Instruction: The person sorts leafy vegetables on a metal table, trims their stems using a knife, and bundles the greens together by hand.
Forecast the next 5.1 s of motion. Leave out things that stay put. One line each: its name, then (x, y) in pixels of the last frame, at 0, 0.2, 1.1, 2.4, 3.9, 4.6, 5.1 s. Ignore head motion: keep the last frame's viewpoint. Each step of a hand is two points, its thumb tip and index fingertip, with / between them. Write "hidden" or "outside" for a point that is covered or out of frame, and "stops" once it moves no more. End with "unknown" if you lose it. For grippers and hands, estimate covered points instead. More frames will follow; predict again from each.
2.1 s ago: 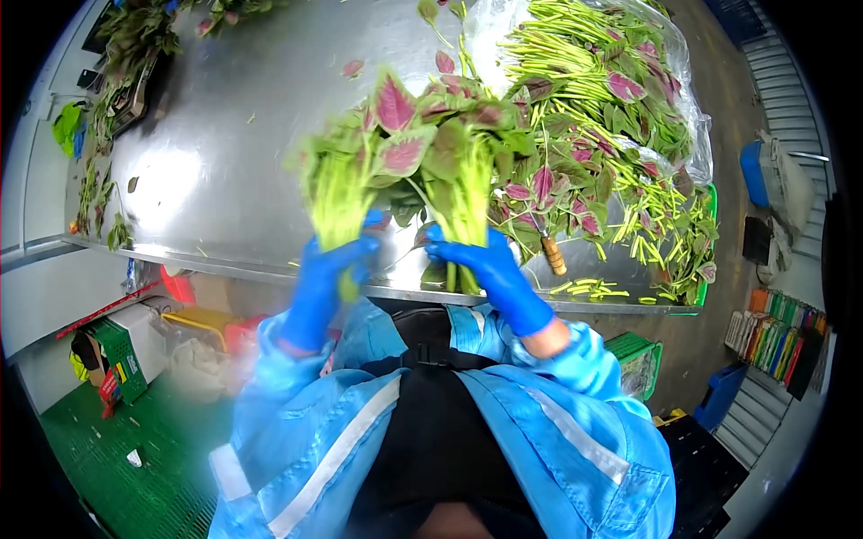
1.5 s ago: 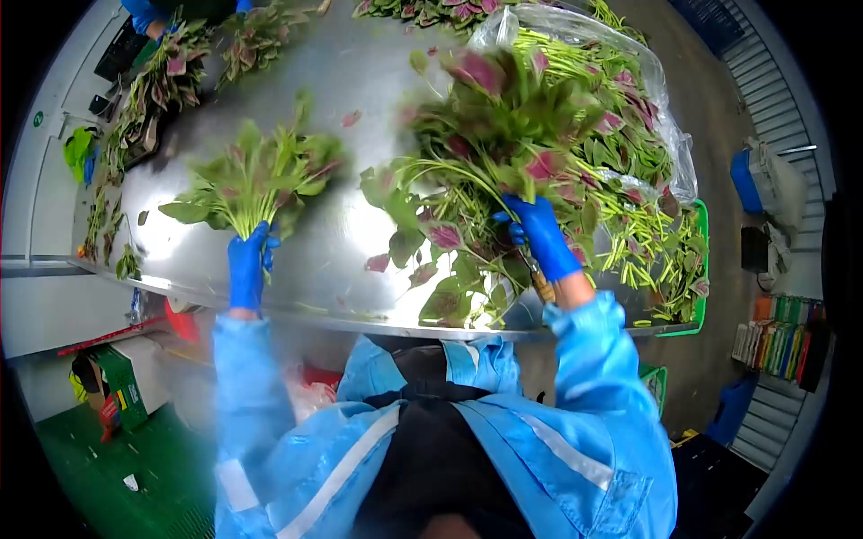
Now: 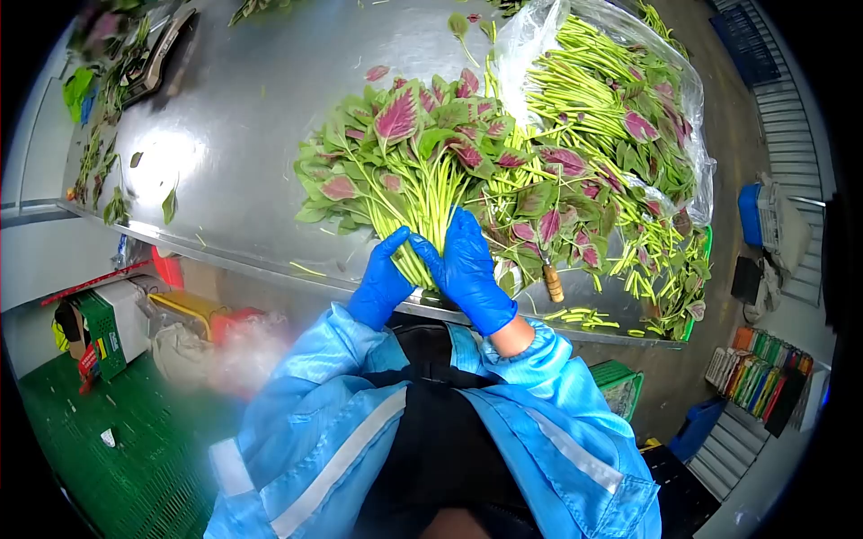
left hand: (398, 233)/(421, 222) (410, 238)/(431, 223) (426, 256)/(437, 229) (428, 252)/(434, 235) (432, 254)/(436, 235) (394, 228)/(423, 224) (410, 223)/(441, 228)
right hand: (413, 241)/(437, 211) (438, 232)/(458, 194) (446, 235)/(434, 234) (428, 236)/(425, 220) (421, 190)/(425, 197) (415, 243)/(412, 223) (471, 247)/(464, 251)

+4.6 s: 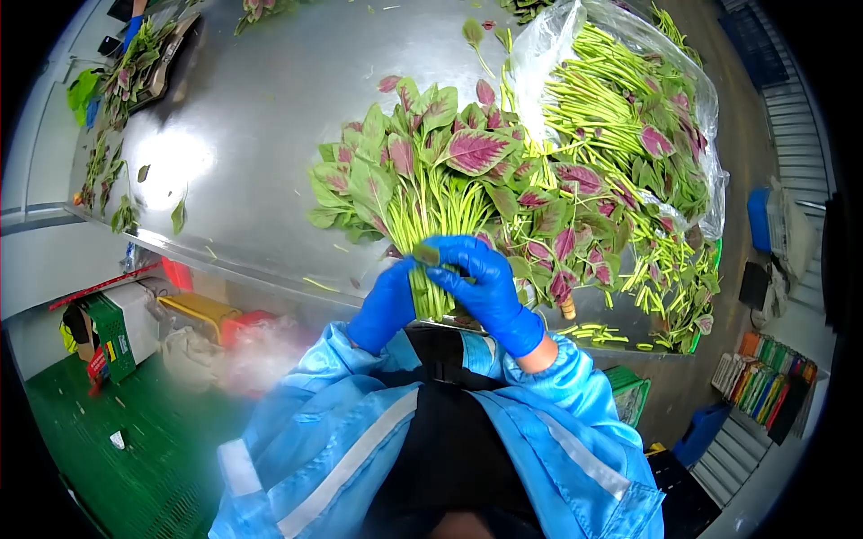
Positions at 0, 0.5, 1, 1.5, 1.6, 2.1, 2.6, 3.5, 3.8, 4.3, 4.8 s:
bunch of green and purple amaranth: (421, 182) (433, 196) (426, 186) (427, 195) (426, 193) (421, 195) (427, 195) (442, 196) (425, 194) (342, 173) (246, 172)
left hand: (412, 255)/(440, 248) (427, 248)/(458, 252) (442, 258)/(443, 245) (432, 263)/(450, 250) (414, 242)/(448, 233) (413, 233)/(461, 249) (415, 233)/(464, 255) (451, 284)/(461, 259) (426, 290)/(441, 265) (358, 263)/(370, 233) (223, 249)/(242, 200)
right hand: (433, 272)/(430, 254) (487, 270)/(479, 273) (422, 242)/(429, 216) (446, 255)/(440, 244) (439, 286)/(434, 267) (447, 387)/(432, 368) (548, 316)/(557, 308) (418, 324)/(433, 329) (458, 270)/(458, 263) (380, 287)/(371, 269) (405, 222)/(415, 197)

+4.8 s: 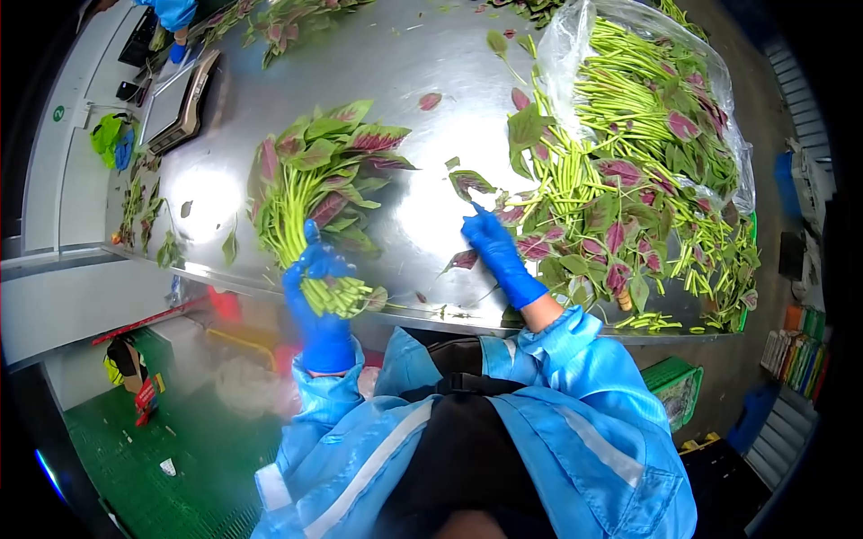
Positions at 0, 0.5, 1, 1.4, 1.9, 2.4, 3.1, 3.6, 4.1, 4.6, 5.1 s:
bunch of green and purple amaranth: (313, 195) (237, 190) (272, 183) (346, 177) (362, 210) (356, 210) (348, 213) (360, 208) (376, 167) (371, 147) (376, 155)
left hand: (296, 271)/(310, 223) (199, 275)/(207, 223) (225, 246)/(238, 202) (285, 250)/(286, 240) (306, 259)/(303, 249) (301, 263)/(299, 240) (308, 268)/(313, 236) (314, 270)/(321, 240) (289, 217)/(303, 176) (333, 222)/(352, 210) (333, 235)/(342, 218)
right hand: (464, 233)/(469, 209) (491, 229)/(494, 204) (374, 308)/(356, 292) (521, 230)/(530, 190) (468, 239)/(460, 221) (386, 233)/(368, 194) (339, 259)/(321, 232) (354, 269)/(334, 236) (303, 320)/(262, 306) (363, 215)/(324, 187) (339, 201)/(301, 185)

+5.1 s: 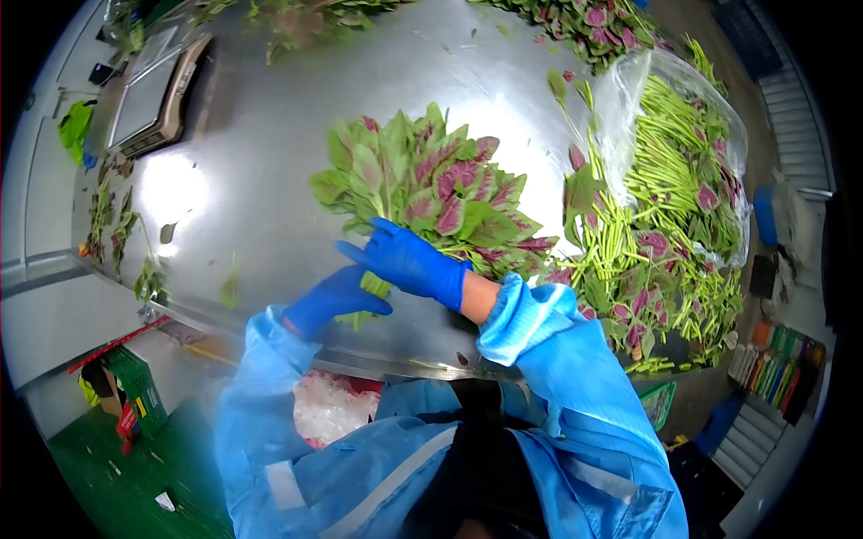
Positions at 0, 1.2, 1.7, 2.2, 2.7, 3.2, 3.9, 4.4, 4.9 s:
bunch of green and purple amaranth: (418, 199) (330, 100) (305, 118) stops
left hand: (385, 308)/(389, 283) (260, 86)/(266, 64) (194, 193)/(180, 170) (213, 260)/(212, 261) (338, 300)/(342, 296) (580, 302)/(579, 264) (679, 252)/(689, 229) (663, 261)/(670, 232) (663, 276)/(666, 252)
right hand: (386, 263)/(341, 244) (428, 288)/(414, 269) (416, 268)/(406, 255) (420, 275)/(411, 263) (464, 314)/(451, 298) (667, 338)/(675, 327) (707, 221)/(723, 188) (685, 220)/(698, 186) (688, 214)/(696, 174)

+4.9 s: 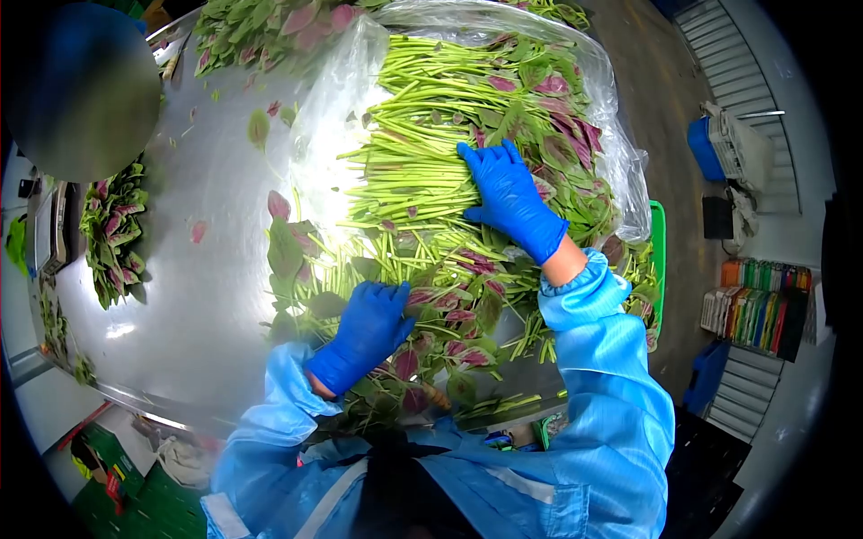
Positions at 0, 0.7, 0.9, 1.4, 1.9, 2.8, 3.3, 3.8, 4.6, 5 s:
long-stemmed amaranth bunch: (458, 182) (461, 189) (476, 159) (484, 156) (470, 178) (593, 148) (752, 261) (297, 315) (278, 364) (304, 419)
left hand: (411, 320)/(407, 287) (445, 304)/(451, 266) (460, 294)/(458, 242) (463, 222)/(455, 191) (404, 126)/(437, 100) (468, 168)/(464, 129) (472, 166)/(463, 125) (328, 466)/(287, 333) (189, 363)/(199, 309) (261, 501)/(288, 448)
right hand: (470, 210)/(462, 147) (475, 204)/(466, 167) (500, 180)/(495, 143) (514, 166)/(514, 122) (494, 193)/(488, 135) (598, 155)/(608, 115) (772, 258)/(781, 218) (294, 431)/(258, 378) (239, 428)/(216, 384) (66, 413)/(76, 353)

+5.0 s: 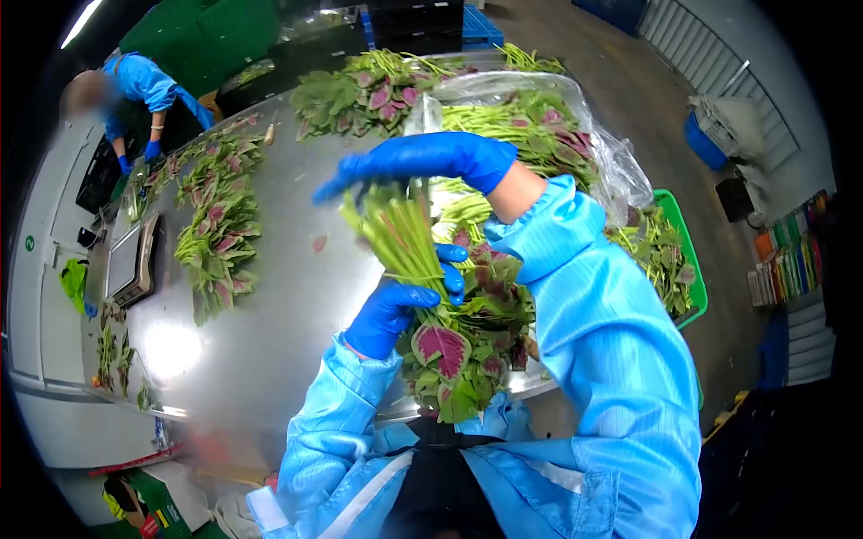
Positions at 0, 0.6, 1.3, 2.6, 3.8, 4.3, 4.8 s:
long-stemmed amaranth bunch: (445, 303) (385, 298) (358, 327) (369, 309) (432, 344) (395, 344) (327, 347)
knife with wooden handle: (531, 348) (531, 348) (531, 348) (520, 344) (492, 336) (506, 320) (477, 302)
left hand: (433, 304)/(456, 255) (277, 241)/(301, 203) (303, 246)/(327, 233) (379, 285)/(396, 262) (450, 337)/(452, 324) (412, 311)/(412, 292) (311, 302)/(317, 273)
right hand: (348, 148)/(326, 167) (502, 221)/(503, 221) (438, 329)/(438, 311) (522, 350)/(522, 334) (498, 346)/(500, 334) (490, 330)/(491, 317) (470, 322)/(479, 290)

